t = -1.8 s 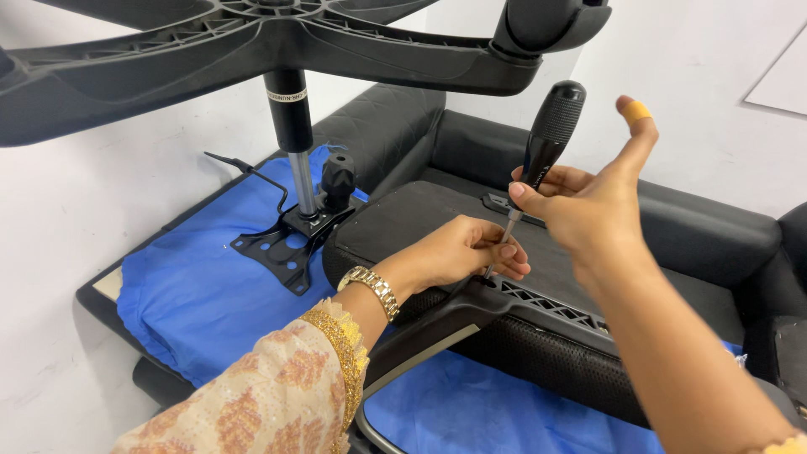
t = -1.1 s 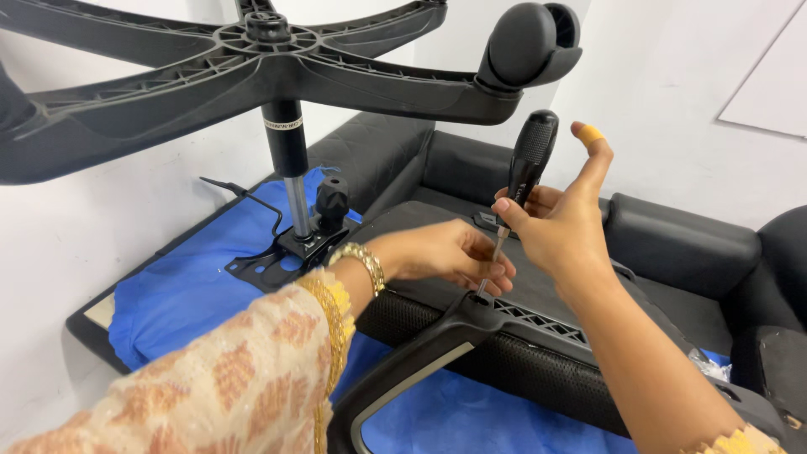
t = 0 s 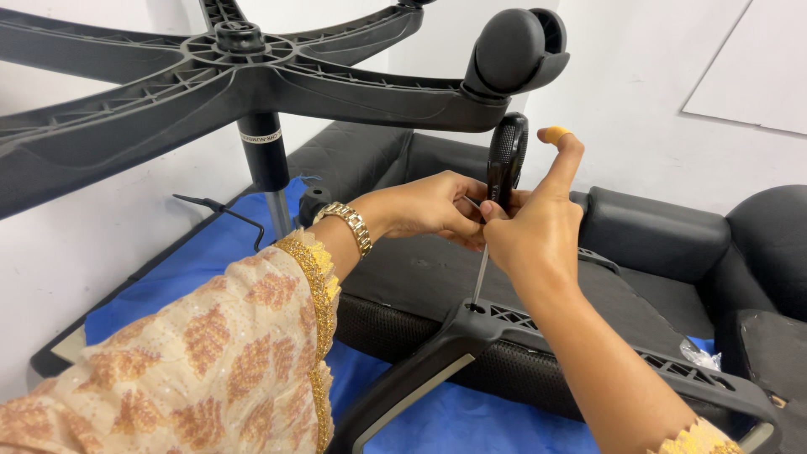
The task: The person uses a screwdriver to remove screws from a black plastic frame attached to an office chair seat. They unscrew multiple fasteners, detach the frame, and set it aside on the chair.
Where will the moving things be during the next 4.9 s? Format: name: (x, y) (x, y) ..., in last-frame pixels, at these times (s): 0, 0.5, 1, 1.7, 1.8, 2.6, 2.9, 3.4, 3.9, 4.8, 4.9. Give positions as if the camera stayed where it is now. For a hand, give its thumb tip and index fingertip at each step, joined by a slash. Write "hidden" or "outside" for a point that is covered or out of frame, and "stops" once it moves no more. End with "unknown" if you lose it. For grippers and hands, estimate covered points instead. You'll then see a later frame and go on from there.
black-handled screwdriver: (499, 189) (667, 204) outside outside outside outside outside stops
black chair seat with armrests: (498, 303) (498, 303) (498, 303) (498, 303) (498, 303) (617, 358) (605, 349) (589, 337) (539, 314) (522, 296) (527, 295)
left hand: (487, 233)/(504, 211) (557, 313)/(547, 295) (782, 397)/(761, 382) outside outside (453, 291)/(435, 284) (433, 284)/(419, 280) (414, 271)/(412, 266) (383, 246)/(367, 266) (389, 240)/(401, 256) (390, 242)/(403, 256)
right hand: (490, 209)/(544, 140) (643, 210)/(731, 186) outside outside outside (676, 343)/(668, 357) (696, 410)/(668, 419) (770, 378)/(775, 381) (737, 396)/outside (668, 379)/(647, 355) (671, 376)/(655, 355)

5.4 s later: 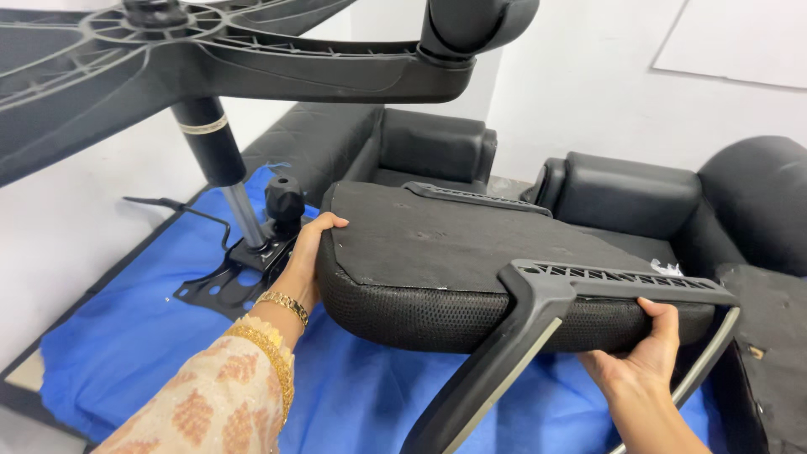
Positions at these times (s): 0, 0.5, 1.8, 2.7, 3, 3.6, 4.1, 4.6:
black chair seat with armrests: (485, 259) (556, 254) (495, 303) (484, 288) (485, 286) (475, 306) (470, 334) (462, 317)
left hand: (341, 217)/(358, 224) (373, 238)/(396, 245) (295, 233)/(236, 248) (416, 191)/(386, 167) (405, 179)/(372, 164) (381, 202)/(343, 189) (359, 244)/(308, 225) (350, 229)/(302, 229)
right hand: (639, 294)/(616, 286) (723, 269)/(687, 259) (717, 314)/(681, 302) (474, 237)/(502, 209) (465, 241)/(494, 210) (456, 266)/(474, 230) (494, 286)/(503, 246) (638, 282)/(716, 251)

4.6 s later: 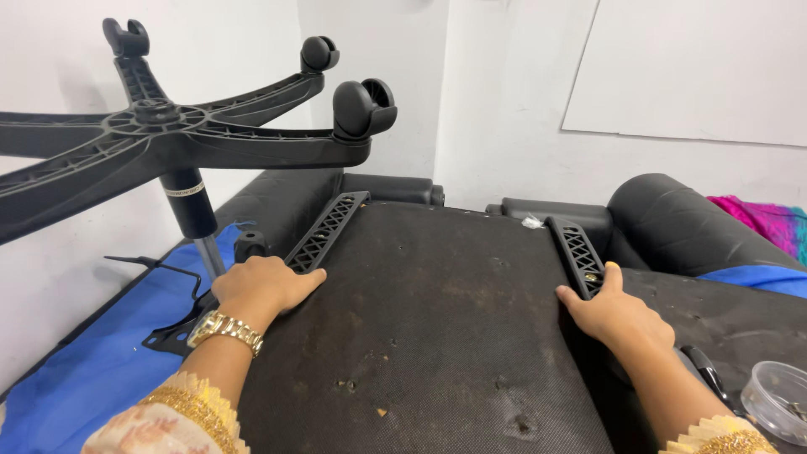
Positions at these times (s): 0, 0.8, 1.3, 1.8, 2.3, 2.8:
black chair seat with armrests: (429, 340) (420, 350) (439, 354) stops
left hand: (325, 275)/(280, 281) (318, 283)/(275, 282) (454, 314)/(428, 275) (442, 307)/(424, 279) (425, 323)/(410, 293) (436, 337)/(423, 296)
right hand: (563, 294)/(614, 263) (513, 301)/(523, 257) (464, 301)/(475, 273) (462, 302)/(472, 273) (465, 307)/(473, 277) (480, 306)/(474, 291)

